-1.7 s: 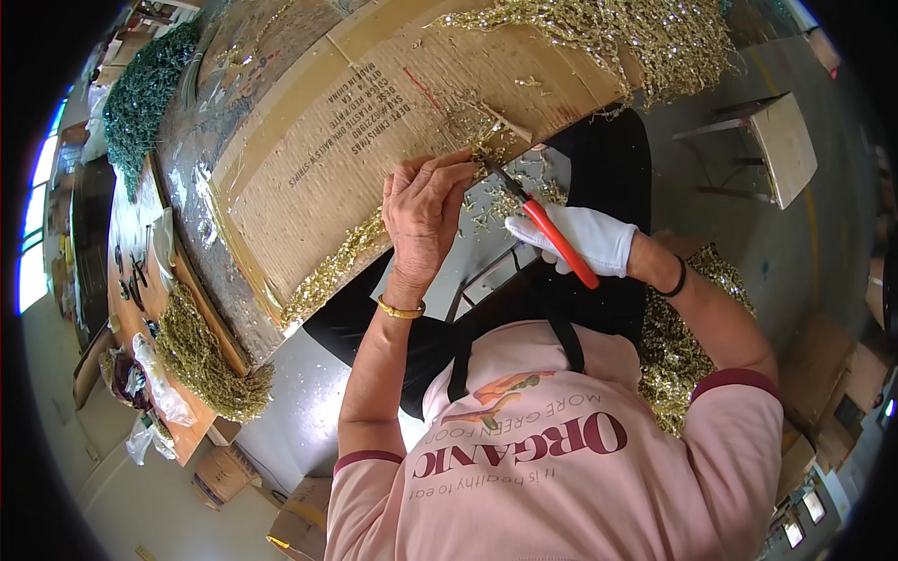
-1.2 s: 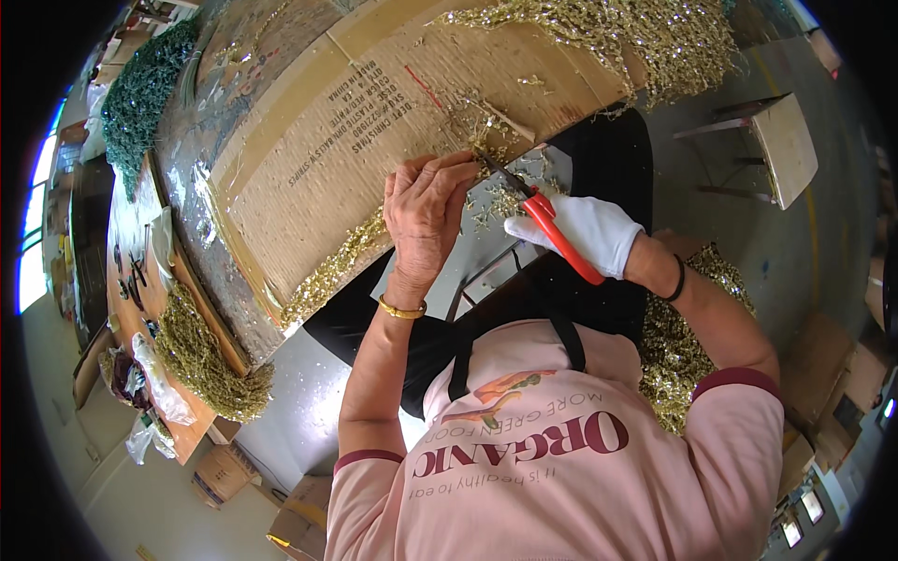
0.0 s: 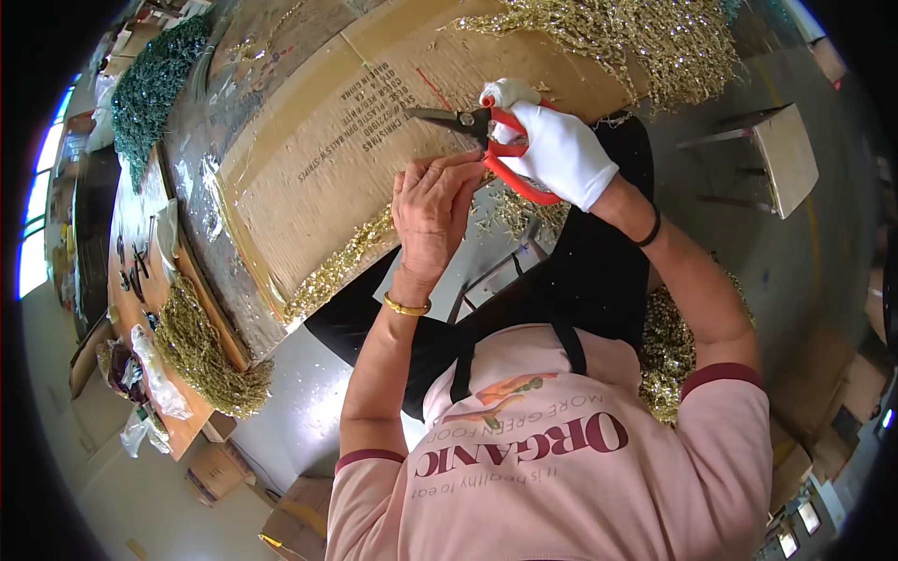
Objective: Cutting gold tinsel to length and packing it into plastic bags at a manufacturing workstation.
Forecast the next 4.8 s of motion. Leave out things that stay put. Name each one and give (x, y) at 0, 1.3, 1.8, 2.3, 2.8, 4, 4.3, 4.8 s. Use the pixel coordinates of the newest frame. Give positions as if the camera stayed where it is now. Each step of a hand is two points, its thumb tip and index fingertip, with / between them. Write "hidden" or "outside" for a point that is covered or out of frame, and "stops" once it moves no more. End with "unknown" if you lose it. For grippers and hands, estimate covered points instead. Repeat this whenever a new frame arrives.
red-handled scissors: (494, 130) (553, 220) (560, 209) (552, 225) (548, 213) stops
right hand: (504, 144)/(510, 122) (541, 245)/(558, 218) (545, 237)/(547, 229) (542, 254)/(548, 229) (534, 247)/(554, 197) (525, 236)/(544, 224) (526, 233)/(549, 225) (537, 247)/(532, 232)

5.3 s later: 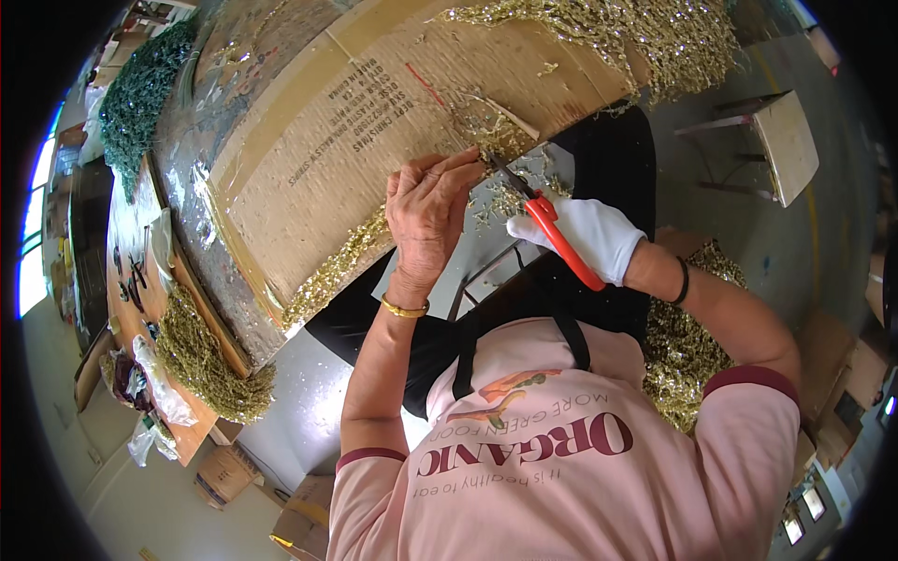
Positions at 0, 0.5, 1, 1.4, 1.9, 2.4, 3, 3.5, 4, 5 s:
red-handled scissors: (540, 212) (546, 208) (562, 181) (562, 214) (548, 208) (547, 206) (550, 207) (547, 208) (552, 210) (514, 132)
bundle of gold tinsel strands: (375, 231) (374, 233) (374, 231) (376, 229) (375, 230) (376, 229) (376, 230) (375, 229) (377, 228) (407, 199)
left hand: (469, 181)/(477, 169) (469, 180)/(474, 168) (468, 181)/(476, 170) (469, 181)/(476, 171) (467, 187)/(477, 174) (470, 188)/(477, 176) (467, 189)/(476, 178) (468, 188)/(476, 177) (469, 189)/(478, 178) (363, 241)/(341, 208)
right hand: (519, 230)/(541, 230) (524, 225)/(546, 240) (563, 178)/(544, 231) (547, 211)/(566, 269) (531, 226)/(546, 242) (526, 221)/(548, 231) (530, 221)/(551, 219) (530, 223)/(550, 223) (534, 217)/(550, 244) (500, 156)/(509, 116)

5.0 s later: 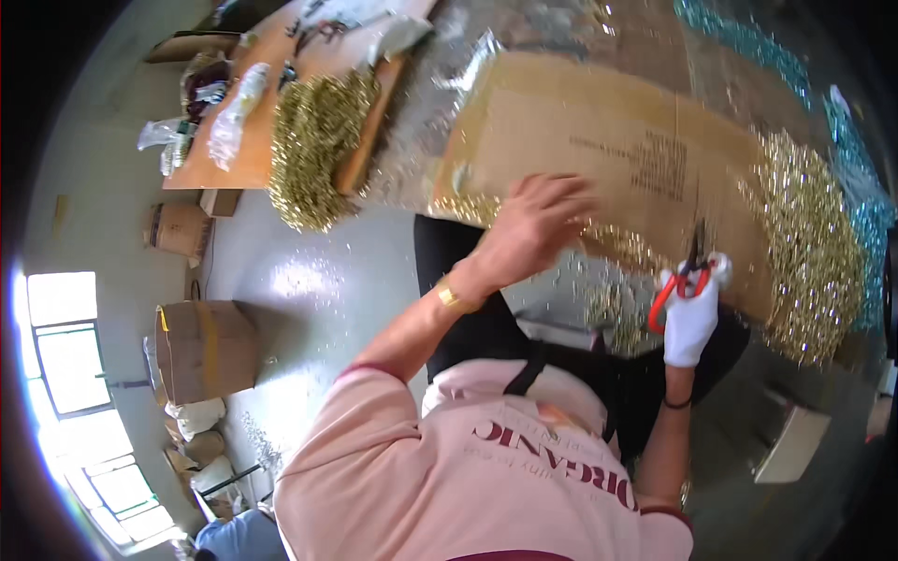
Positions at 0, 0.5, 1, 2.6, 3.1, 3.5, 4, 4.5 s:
red-handled scissors: (688, 276) (687, 275) (570, 291) (575, 335) (681, 278) (684, 374) (703, 369) (708, 385)
bundle of gold tinsel strands: (589, 236) (554, 231) (561, 262) (331, 134) hidden hidden hidden hidden
left hand: (576, 233)/(596, 203) (448, 215)/(452, 193) (535, 267)/(546, 246) (305, 92)/(304, 83) (618, 158)/(645, 136) (710, 200)/(721, 194) (778, 230)/(782, 209) (826, 243)/(826, 229)
right hand: (667, 279)/(694, 265) (673, 276)/(691, 272) (529, 283)/(530, 266) (567, 340)/(586, 338) (677, 286)/(704, 270) (675, 356)/(687, 354) (701, 348)/(706, 350) (712, 367)/(722, 365)

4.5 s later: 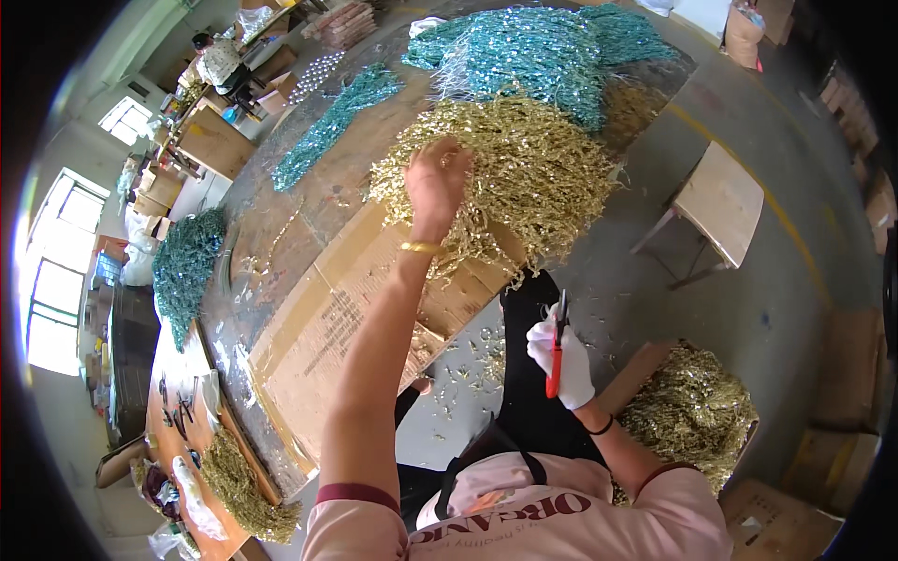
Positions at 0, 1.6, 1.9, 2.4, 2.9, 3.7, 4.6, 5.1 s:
red-handled scissors: (557, 348) (491, 385) (484, 379) (481, 386) (437, 407) (462, 427) (487, 277) (430, 257)
bundle of gold tinsel strands: hidden (456, 343) (456, 343) (453, 342) (431, 362) (387, 430) (352, 484) (381, 482)
right hand: (542, 337)/(545, 326) (469, 378)/(464, 364) (474, 380)/(462, 353) (468, 382)/(458, 359) (430, 423)/(428, 411) (460, 428)/(441, 416) (466, 283)/(462, 249) (442, 250)/(430, 226)

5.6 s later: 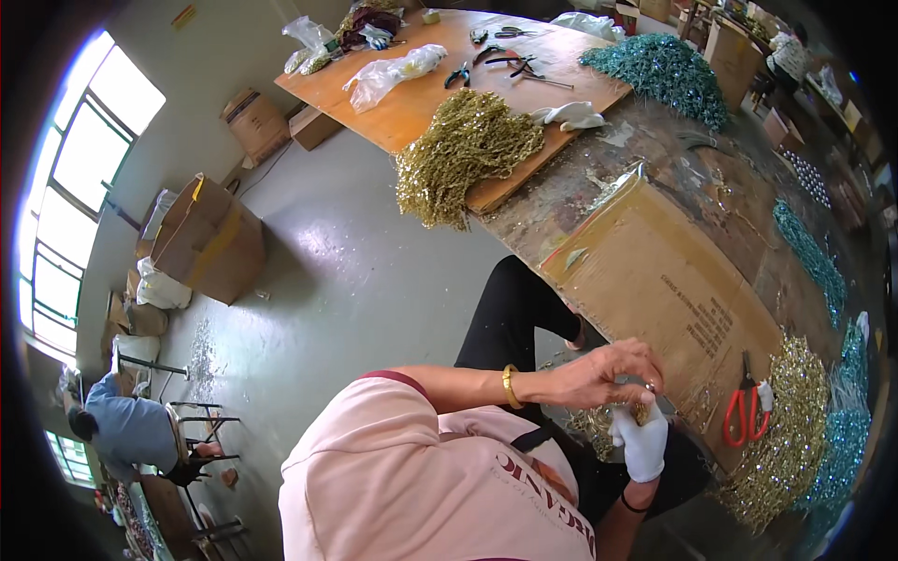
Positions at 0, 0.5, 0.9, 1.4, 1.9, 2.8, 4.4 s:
bundle of gold tinsel strands: (634, 407) (623, 357) (606, 355) (579, 370) (603, 285) (593, 292) (588, 423)
clear plastic bag: (393, 74) (393, 74) (393, 74) (393, 74) (393, 74) (358, 78) (653, 305)
left hand: (647, 403)/(653, 395) (600, 252)/(613, 265) (554, 218)/(574, 225) (635, 365)/(642, 362) (371, 119)/(362, 116) (306, 62)/(315, 67) (554, 273)/(581, 285)
right hand: (618, 407)/(621, 402) (617, 448)/(619, 441) (638, 462)/(621, 468) (610, 393)/(646, 357) (599, 269)/(594, 264) (592, 261)/(591, 255) (578, 422)/(590, 410)

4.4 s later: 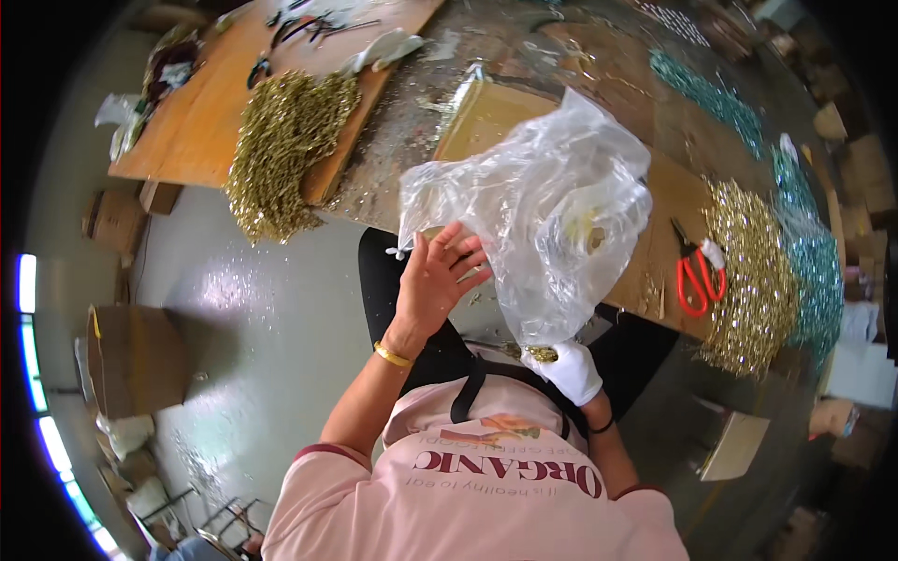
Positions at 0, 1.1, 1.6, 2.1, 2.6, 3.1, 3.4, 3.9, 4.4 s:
bundle of gold tinsel strands: (537, 353) (585, 264) (570, 293) (565, 289) (551, 275) stops
clear plastic bag: (547, 210) (494, 286) (498, 297) (503, 308) (495, 314) (491, 315) (492, 316) (495, 309) (494, 308)
left hand: (422, 229)/(459, 224) (424, 337)/(429, 325) (497, 285)/(484, 218) (494, 264)/(488, 253) (505, 265)/(504, 266) (504, 269)/(503, 266) (502, 263)/(499, 259) (494, 249)/(486, 241) (502, 279)/(498, 256)
right hand: (527, 358)/(533, 340) (561, 261)/(575, 240) (550, 290)/(556, 278) (534, 288)/(544, 277) (525, 271)/(535, 253) (527, 271)/(533, 251) (522, 276)/(525, 253) (522, 285)/(525, 264) (518, 273)/(530, 255)

